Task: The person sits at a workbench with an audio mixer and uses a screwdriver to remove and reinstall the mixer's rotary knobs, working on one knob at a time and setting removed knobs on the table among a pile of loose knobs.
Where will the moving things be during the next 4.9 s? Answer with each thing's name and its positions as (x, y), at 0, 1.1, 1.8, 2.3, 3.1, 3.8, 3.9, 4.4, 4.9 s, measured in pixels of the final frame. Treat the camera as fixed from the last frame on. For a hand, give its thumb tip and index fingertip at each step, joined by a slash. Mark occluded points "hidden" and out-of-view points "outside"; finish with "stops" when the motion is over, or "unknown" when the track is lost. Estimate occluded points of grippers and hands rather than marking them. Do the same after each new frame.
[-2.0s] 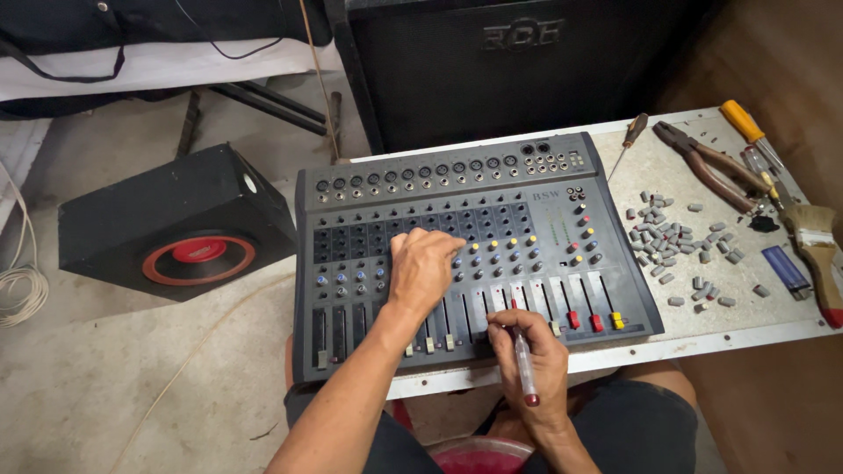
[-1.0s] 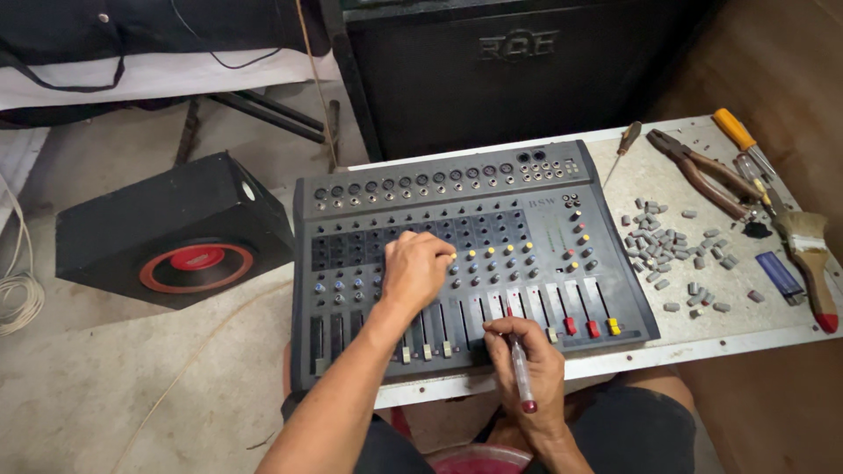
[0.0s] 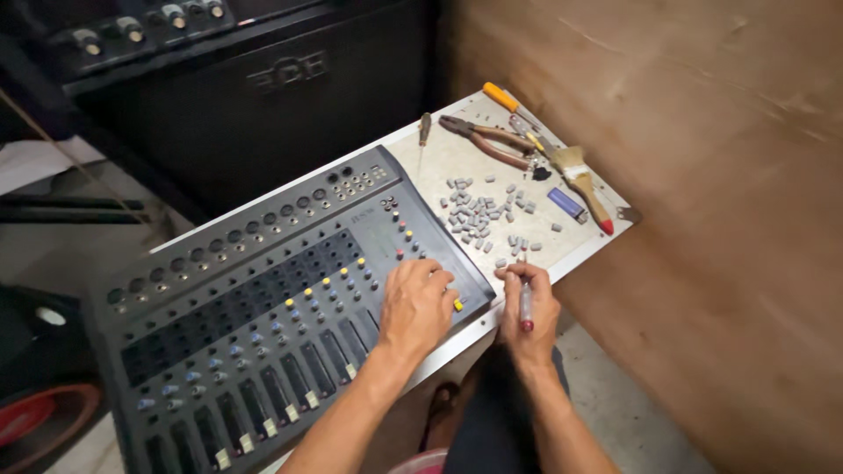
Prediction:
clear-handled screwdriver with red cap: (526, 300) (476, 252) (474, 269) (414, 307) (379, 344) (389, 336) (399, 330) (397, 325) (393, 326)
grey knob with yellow cap: hidden hidden (450, 249) (380, 286) (314, 326) (320, 314) (321, 321) (323, 313) (316, 321)
left hand: (453, 295)/(451, 281) (464, 254)/(465, 248) (443, 253)/(450, 244) (371, 291)/(376, 283) (316, 336)/(310, 320) (324, 335)/(315, 319) (326, 333)/(318, 317) (323, 331)/(317, 315) (319, 326)/(312, 312)
right hand: (511, 272)/(513, 267) (474, 242)/(472, 235) (451, 254)/(460, 245) (393, 288)/(396, 283) (350, 327)/(342, 315) (363, 327)/(360, 316) (372, 322)/(367, 312) stops

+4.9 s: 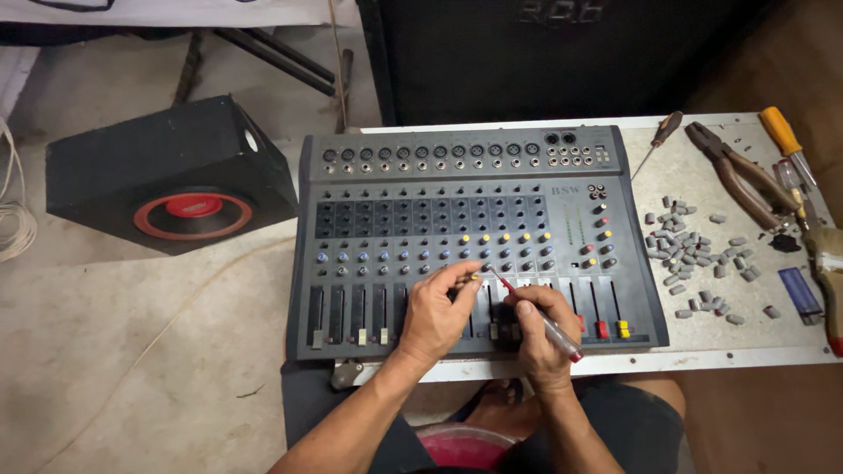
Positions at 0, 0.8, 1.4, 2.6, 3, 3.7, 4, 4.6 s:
grey knob with yellow cap: (476, 275) (475, 279) (476, 280) (484, 289) stops
left hand: (477, 281)/(475, 265) (479, 287)/(476, 271) (478, 287)/(475, 272) (480, 292)/(484, 279) (482, 294)/(486, 281) stops
right hand: (524, 304)/(520, 294) (522, 305)/(517, 293) (517, 304)/(519, 295) (514, 309)/(520, 308) (508, 308)/(512, 307) (540, 307)/(537, 310) (539, 305)/(538, 307) (532, 307)/(530, 308)

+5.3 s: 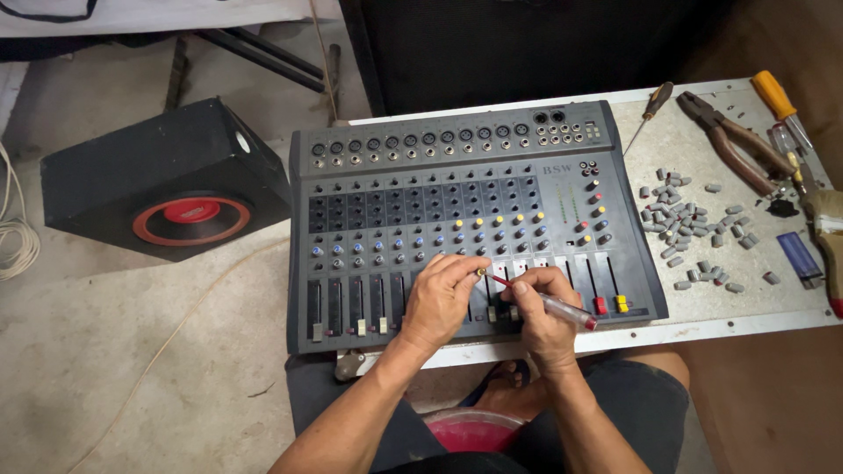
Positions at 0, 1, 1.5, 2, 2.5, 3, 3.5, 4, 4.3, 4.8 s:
clear-handled screwdriver with red cap: (545, 302) (542, 300) (557, 299) (557, 299) (554, 300) (548, 306) (562, 298) (548, 302) (536, 304) (557, 288)
left hand: (475, 275)/(485, 262) (481, 281)/(486, 271) (481, 279)/(485, 269) (486, 283)/(482, 271) (484, 281)/(480, 271) (481, 283)/(481, 275) (483, 279)/(481, 263) (484, 279)/(487, 262) (477, 279)/(478, 260) (466, 259)/(465, 250)
right hand: (518, 283)/(519, 285) (516, 283)/(516, 289) (535, 281)/(531, 287) (537, 283)/(531, 285) (529, 284)/(526, 290) (521, 288)/(519, 295) (543, 281)/(537, 284) (516, 289)/(520, 287) (504, 289)/(509, 285) (531, 278)/(530, 279)

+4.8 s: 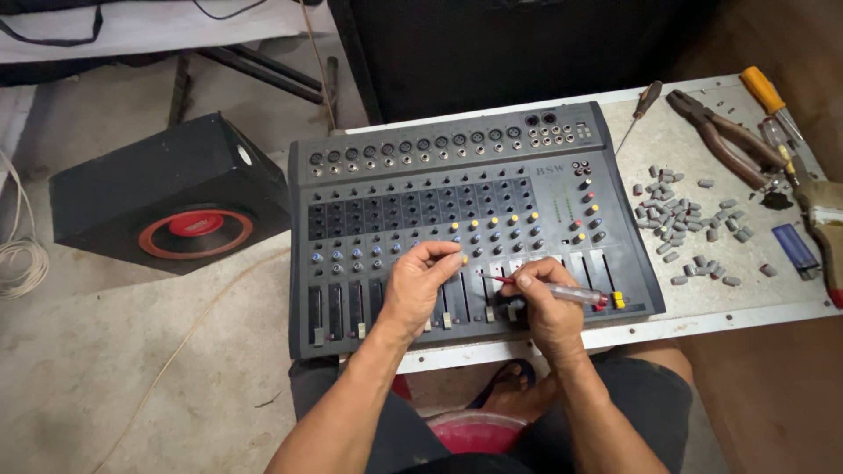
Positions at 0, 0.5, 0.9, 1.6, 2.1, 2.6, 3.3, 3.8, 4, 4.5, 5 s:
clear-handled screwdriver with red cap: (551, 288) (548, 289) (547, 289) (534, 326) (528, 327) (523, 327) (525, 338) (540, 342) stops
grey knob with yellow cap: (464, 259) (449, 254) (447, 255) (452, 271) (455, 280) (468, 286) (464, 284) (463, 284) (465, 285) (464, 288) (469, 291)
left hand: (457, 260)/(457, 251) (439, 254)/(449, 245) (439, 253)/(451, 246) (433, 266)/(456, 274) (434, 272)/(456, 281) (451, 277)/(471, 286) (445, 277)/(468, 288) (442, 274)/(469, 296) (446, 275)/(471, 297) stops
right hand: (524, 278)/(523, 280) (521, 278)/(521, 281) (521, 277)/(520, 280) (491, 304)/(503, 298) (485, 301)/(497, 301) (479, 301)/(491, 299) (483, 307)/(494, 304) (495, 310)/(509, 310) (496, 310)/(510, 310) (493, 311)/(504, 313) (488, 312)/(501, 313)

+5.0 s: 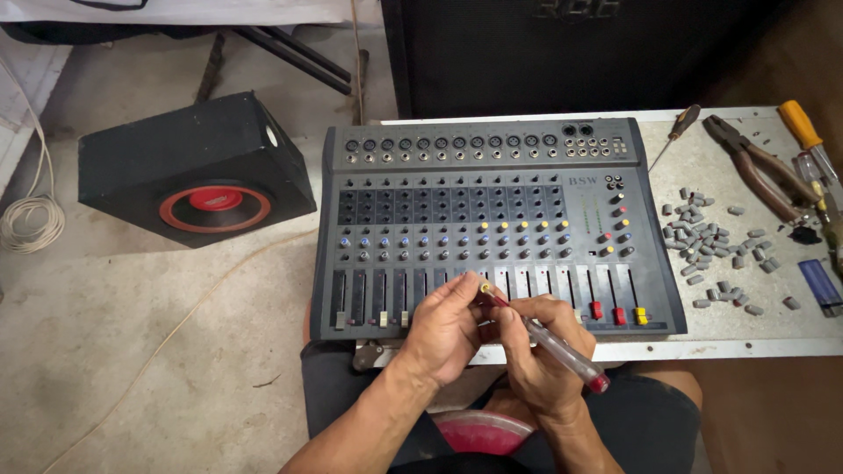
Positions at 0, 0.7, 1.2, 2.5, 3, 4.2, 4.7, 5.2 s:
clear-handled screwdriver with red cap: (548, 340) (540, 335) (544, 340) (564, 355) (564, 351) (543, 338) (551, 344) (551, 346)
right hand: (505, 307)/(518, 309) (497, 304)/(511, 302) (502, 306)/(512, 303) (526, 321)/(534, 325) (523, 314)/(533, 316) (504, 305)/(518, 304) (512, 306)/(529, 303) (512, 310)/(522, 309)

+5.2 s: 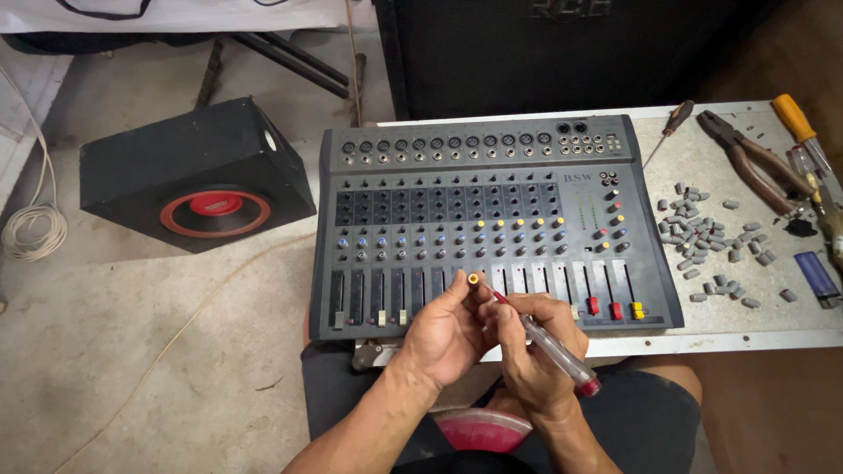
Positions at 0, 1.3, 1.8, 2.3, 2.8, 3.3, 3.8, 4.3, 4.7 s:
clear-handled screwdriver with red cap: (543, 340) (551, 341) (548, 335) (541, 337) (522, 327) (519, 328) (550, 304) (545, 308) (526, 298)
grey knob with yellow cap: (473, 279) (487, 286) (492, 289) (485, 283) (484, 283) (489, 290) (505, 283) (497, 283) (484, 271)
left hand: (457, 271)/(477, 284) (468, 278)/(492, 291) (475, 283)/(493, 288) (465, 278)/(485, 283) (465, 276)/(483, 285) (473, 283)/(480, 290) (498, 298)/(499, 288) (498, 292)/(501, 282) (480, 272)/(477, 263)
right hand: (504, 305)/(514, 304) (511, 308)/(520, 309) (505, 300)/(517, 302) (501, 304)/(512, 303) (494, 299)/(508, 283) (490, 300)/(504, 287) (521, 292)/(523, 285) (507, 293)/(521, 285) (488, 275)/(501, 270)

